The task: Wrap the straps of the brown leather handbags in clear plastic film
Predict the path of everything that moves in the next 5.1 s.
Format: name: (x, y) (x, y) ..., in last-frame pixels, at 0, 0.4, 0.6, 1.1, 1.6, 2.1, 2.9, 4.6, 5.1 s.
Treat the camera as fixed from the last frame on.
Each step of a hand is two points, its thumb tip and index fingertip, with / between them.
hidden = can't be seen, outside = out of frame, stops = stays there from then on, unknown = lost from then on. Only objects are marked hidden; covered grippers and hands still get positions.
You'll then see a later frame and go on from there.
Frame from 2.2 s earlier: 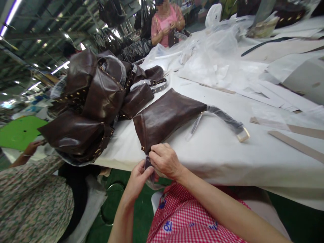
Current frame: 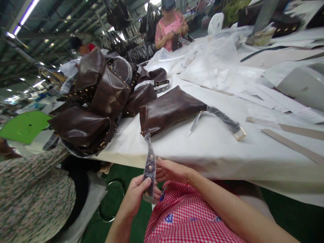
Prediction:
brown leather handbag with studded strap: (170, 110) (169, 109) (168, 110) (170, 109) (173, 109) (176, 105) (183, 104) (175, 104) (169, 109)
left hand: (153, 177)/(155, 183) (158, 154)/(161, 155) (160, 157)/(163, 153) (170, 168)/(174, 175) (165, 142)/(168, 144) (145, 115)/(150, 119) (142, 99)/(152, 98) (128, 106)/(134, 100) (129, 184)/(133, 196)
right hand: (154, 163)/(148, 173) (156, 176)/(152, 185) (157, 163)/(158, 171) (158, 146)/(158, 159) (168, 154)/(163, 165) (175, 158)/(170, 164) (186, 149)/(178, 152) (242, 200)/(230, 197) (244, 151)/(227, 151)

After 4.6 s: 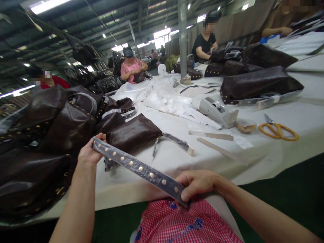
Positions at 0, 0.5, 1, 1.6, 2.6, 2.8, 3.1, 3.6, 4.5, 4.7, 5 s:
brown leather handbag with studded strap: (134, 134) (130, 139) (134, 139) (132, 144) (131, 140) (129, 139) (123, 141) (122, 140) (125, 141) stops
left hand: (95, 140)/(100, 135) (88, 230)/outside unknown
right hand: (184, 204)/(181, 205) (189, 162)/(180, 164) (196, 162)/(187, 164) outside/(136, 237) (196, 178)/(198, 184) (187, 197)/(193, 197) (166, 167)/(158, 165) (167, 150)/(157, 149) (156, 163)/(160, 167) (158, 164)/(164, 169) (164, 157)/(164, 160)

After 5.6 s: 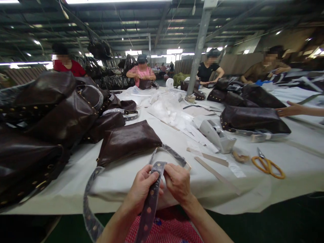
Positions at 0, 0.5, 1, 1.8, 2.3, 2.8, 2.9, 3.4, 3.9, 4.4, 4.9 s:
left hand: (161, 170)/(158, 173) (165, 178)/(166, 182) (167, 188)/(168, 194) (162, 189)/(163, 183) (164, 181)/(160, 180) (169, 188)/(168, 188) unknown
right hand: (165, 169)/(162, 174) (164, 172)/(166, 176) (169, 172)/(166, 174) (163, 178)/(166, 179) (167, 184)/(157, 171) (167, 178)/(166, 172) (167, 172)/(164, 171) unknown

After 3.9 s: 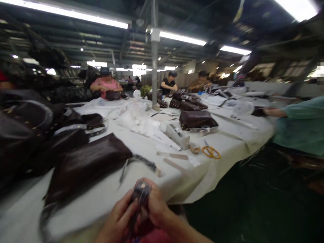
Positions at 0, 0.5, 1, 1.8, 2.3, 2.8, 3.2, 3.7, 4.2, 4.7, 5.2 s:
brown leather handbag with studded strap: (89, 165) (88, 166) (89, 165) (88, 166) (86, 167) (84, 168) (82, 171) (83, 170) (82, 172) (82, 169) (89, 172)
left hand: (141, 204)/(140, 197) (138, 201)/(140, 191) (137, 207)/(138, 207) (135, 204)/(138, 203) (128, 202)/(130, 208) (121, 201)/(128, 198) (122, 198)/(126, 198) (117, 200)/(121, 201) (112, 200)/(120, 198) (111, 194)/(117, 197) unknown
right hand: (140, 186)/(138, 189) (143, 191)/(139, 184) (134, 200)/(129, 202) (130, 198)/(124, 196) (129, 196)/(124, 190) (125, 189)/(126, 188) (126, 190)/(123, 185) (124, 191)/(115, 187) (117, 192)/(115, 187) (142, 166)/(144, 154) (138, 161)/(137, 160)

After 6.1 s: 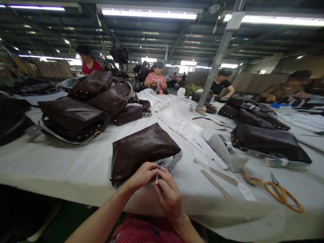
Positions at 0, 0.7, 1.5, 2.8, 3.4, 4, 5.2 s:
brown leather handbag with studded strap: (142, 148) (148, 145) (149, 144) (160, 138) (158, 139) (159, 138) (151, 143)
tan paper strip: (224, 192) (224, 192) (224, 192) (217, 178) (216, 179) (196, 180) (180, 171)
left hand: (162, 172)/(161, 176) (167, 166)/(162, 169) (171, 163)/(162, 168) (183, 147)/(175, 152) (182, 144)/(174, 150) (183, 145)/(174, 150) (181, 153)/(175, 159)
right hand: (158, 183)/(153, 181) (160, 181)/(154, 170) (158, 181)/(149, 171) (221, 181)/(219, 183) (215, 182)/(216, 184) (186, 165)/(188, 172) (178, 157)/(178, 160)

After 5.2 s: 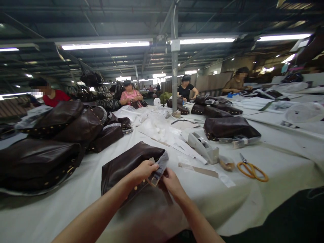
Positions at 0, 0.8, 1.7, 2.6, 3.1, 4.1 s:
brown leather handbag with studded strap: (130, 165) (133, 175) (132, 172) (131, 172) stops
tan paper strip: (163, 186) (165, 198) (157, 186) (151, 186) (151, 185) (148, 188)
left hand: (161, 165)/(157, 173) (162, 183)/(162, 185) (159, 179)/(157, 187) (159, 183)/(157, 190) (155, 183)/(155, 171) (149, 196)/(151, 173)
right hand: (159, 171)/(161, 173) (158, 173)/(156, 174) (171, 193)/(167, 195) (160, 186)/(157, 191) (157, 184)/(156, 185) (153, 180)/(152, 182)

